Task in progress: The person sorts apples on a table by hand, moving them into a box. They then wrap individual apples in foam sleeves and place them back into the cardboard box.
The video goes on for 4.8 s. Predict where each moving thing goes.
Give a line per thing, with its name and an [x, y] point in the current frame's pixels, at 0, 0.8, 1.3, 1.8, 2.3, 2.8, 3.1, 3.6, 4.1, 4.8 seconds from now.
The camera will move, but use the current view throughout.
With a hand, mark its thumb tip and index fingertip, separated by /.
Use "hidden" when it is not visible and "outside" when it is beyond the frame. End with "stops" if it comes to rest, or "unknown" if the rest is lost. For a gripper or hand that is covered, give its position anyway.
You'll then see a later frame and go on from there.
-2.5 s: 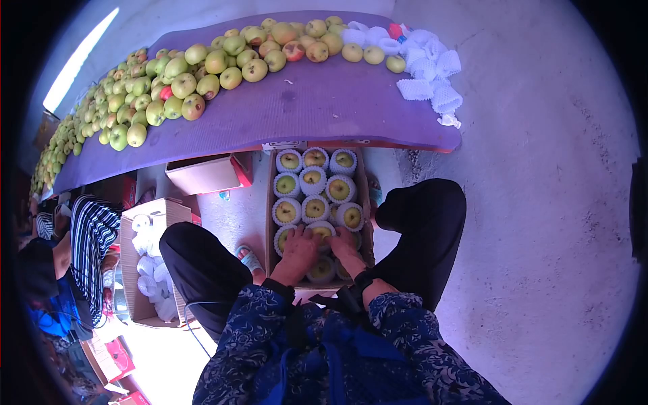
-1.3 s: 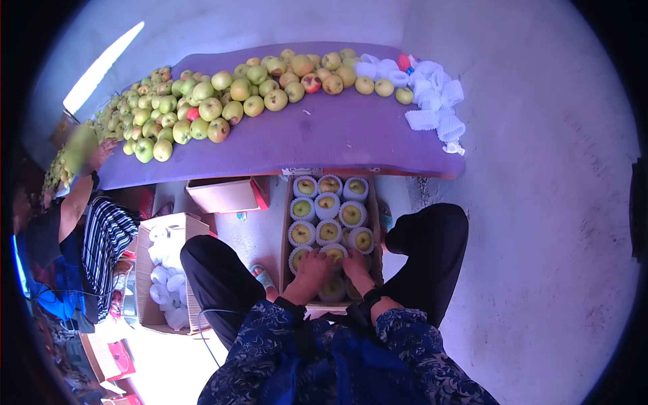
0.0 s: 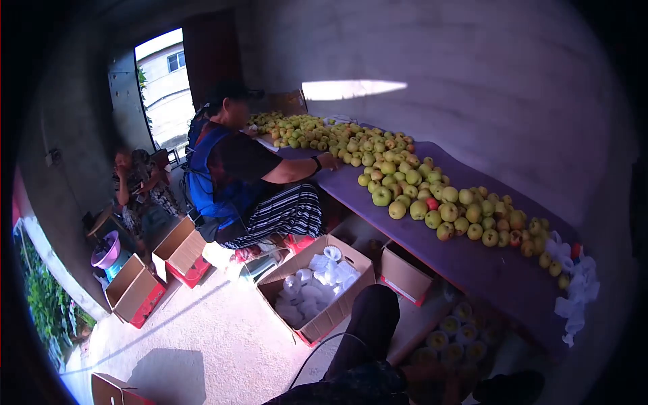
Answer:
left hand: [438, 374]/[444, 372] [439, 376]/[444, 369] [441, 369]/[443, 364] [464, 352]/[469, 347] [485, 307]/[490, 304] [488, 280]/[492, 278] [475, 252]/[472, 239] [456, 222]/[433, 211] [448, 216]/[425, 209] [446, 216]/[424, 213]
right hand: [449, 373]/[452, 369] [452, 377]/[459, 372] [453, 374]/[462, 370] [451, 370]/[462, 367] [457, 358]/[466, 350] [485, 346]/[487, 337] [490, 329]/[497, 314] [499, 237]/[508, 218] [466, 194]/[475, 179] [445, 199]/[455, 191]

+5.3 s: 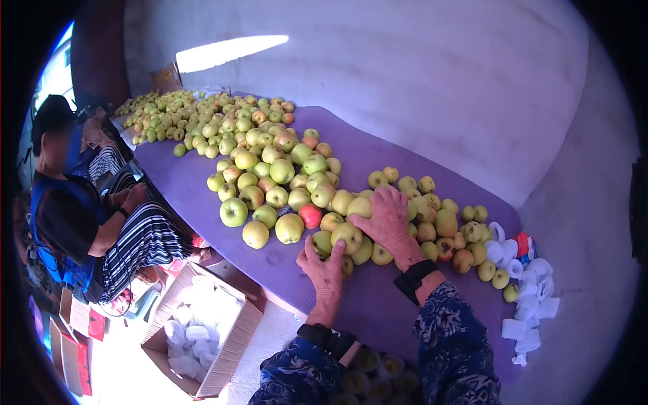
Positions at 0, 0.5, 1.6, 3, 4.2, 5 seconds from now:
large yellow apple: [360, 210] [384, 222] [421, 275] [454, 307] stops
pale yellow-green apple: [346, 238] [349, 241] [349, 253] [354, 259] [397, 277] hidden
large green apple: hidden hidden [405, 236] [406, 236] [452, 270] [470, 279]
red-blushed yellow apple: [345, 266] [345, 266] [345, 266] [345, 266] [390, 297] [385, 301]
green apple: [322, 244] hidden [328, 251] [331, 251] [369, 262] [367, 264]
left hand: [343, 244]/[308, 238] [361, 250]/[333, 234] [360, 258]/[331, 250] [368, 260]/[341, 243] [407, 301]/[382, 265] [395, 295]/[355, 259]
right hand: [355, 219]/[373, 199] [381, 237]/[396, 214] [421, 289]/[435, 265] [397, 252]/[415, 222] [439, 282]/[457, 252] [360, 253]/[372, 231]

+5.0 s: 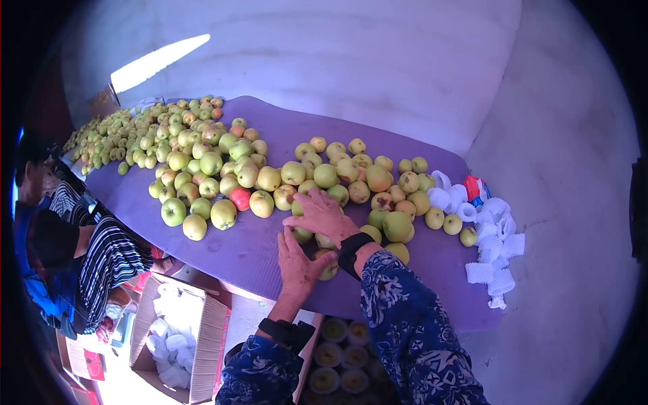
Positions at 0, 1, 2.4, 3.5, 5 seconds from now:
red-blushed yellow apple: [326, 265] [350, 260] [327, 261] stops
green apple: [301, 232] [336, 234] [360, 244] stops
left hand: [334, 257]/[285, 229] [370, 263]/[336, 227] [278, 218]/[252, 212] [276, 210]/[249, 203] [309, 224]/[290, 200]
right hand: [289, 222]/[299, 199] [343, 220]/[342, 204] [290, 184]/[293, 154] [276, 192]/[285, 182] [315, 215]/[314, 198]

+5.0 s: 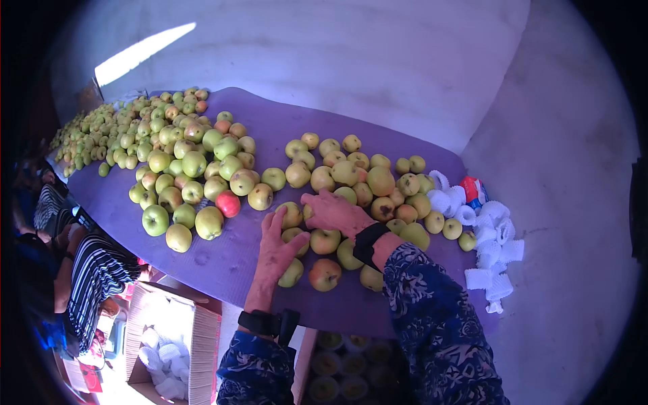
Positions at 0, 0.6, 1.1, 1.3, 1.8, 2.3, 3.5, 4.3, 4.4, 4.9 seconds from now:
white foam net sleeve: [478, 278] [478, 278] [478, 278] [478, 278] [473, 277] hidden [377, 317] [360, 322] [360, 319] [372, 322]
left hand: [306, 237]/[283, 208] [302, 236]/[284, 214] [295, 241]/[286, 230] [297, 243]/[287, 232] [306, 261]/[286, 245] [329, 294]/[320, 276] [372, 316]/[367, 290] [351, 310]/[348, 295] [351, 309]/[347, 294] [374, 316]/[362, 309]
right hand: [311, 224]/[309, 205] [322, 232]/[318, 202] [392, 292]/[397, 274] [441, 281]/[444, 268] [481, 286]/[480, 267] [488, 264]/[488, 253] [379, 308]/[370, 289] [370, 331]/[380, 300] [376, 327]/[380, 302] [384, 313]/[382, 296]

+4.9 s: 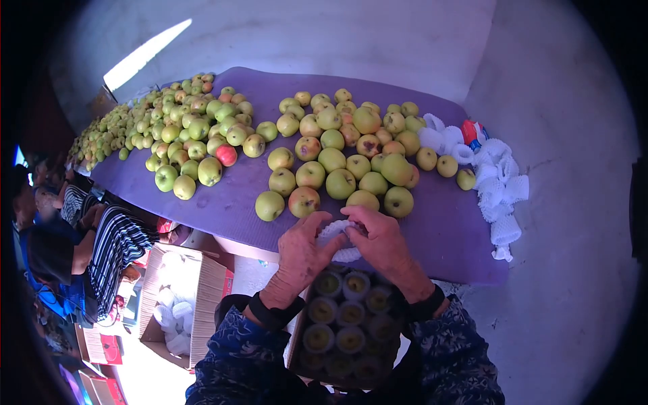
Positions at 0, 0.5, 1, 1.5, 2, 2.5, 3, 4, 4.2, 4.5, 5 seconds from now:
white foam net sleeve: [340, 241] [341, 241] [341, 243] [347, 250] [343, 253] [339, 265] [317, 247] [320, 239] [324, 236] stops
large yellow apple: [362, 204] [362, 204] [362, 204] [362, 204] [362, 204] [362, 204] [360, 205] [357, 225] [356, 225] [369, 201] [343, 232]
left hand: [340, 233]/[328, 226] [332, 234]/[324, 228] [334, 235]/[324, 230] [342, 243]/[334, 231] [336, 244]/[326, 237] [335, 254]/[325, 250] [310, 237]/[300, 234] [313, 231]/[303, 226] [317, 227]/[306, 224] [318, 225]/[309, 222] [325, 225]/[317, 221]
right hand: [351, 231]/[347, 211] [349, 235]/[351, 221] [347, 237]/[348, 223] [352, 240]/[355, 232] [350, 248]/[354, 235] [376, 217]/[382, 204] [365, 219]/[367, 196] [358, 244]/[361, 210] [356, 243]/[359, 208] [367, 224]/[373, 186] [346, 254]/[346, 211]

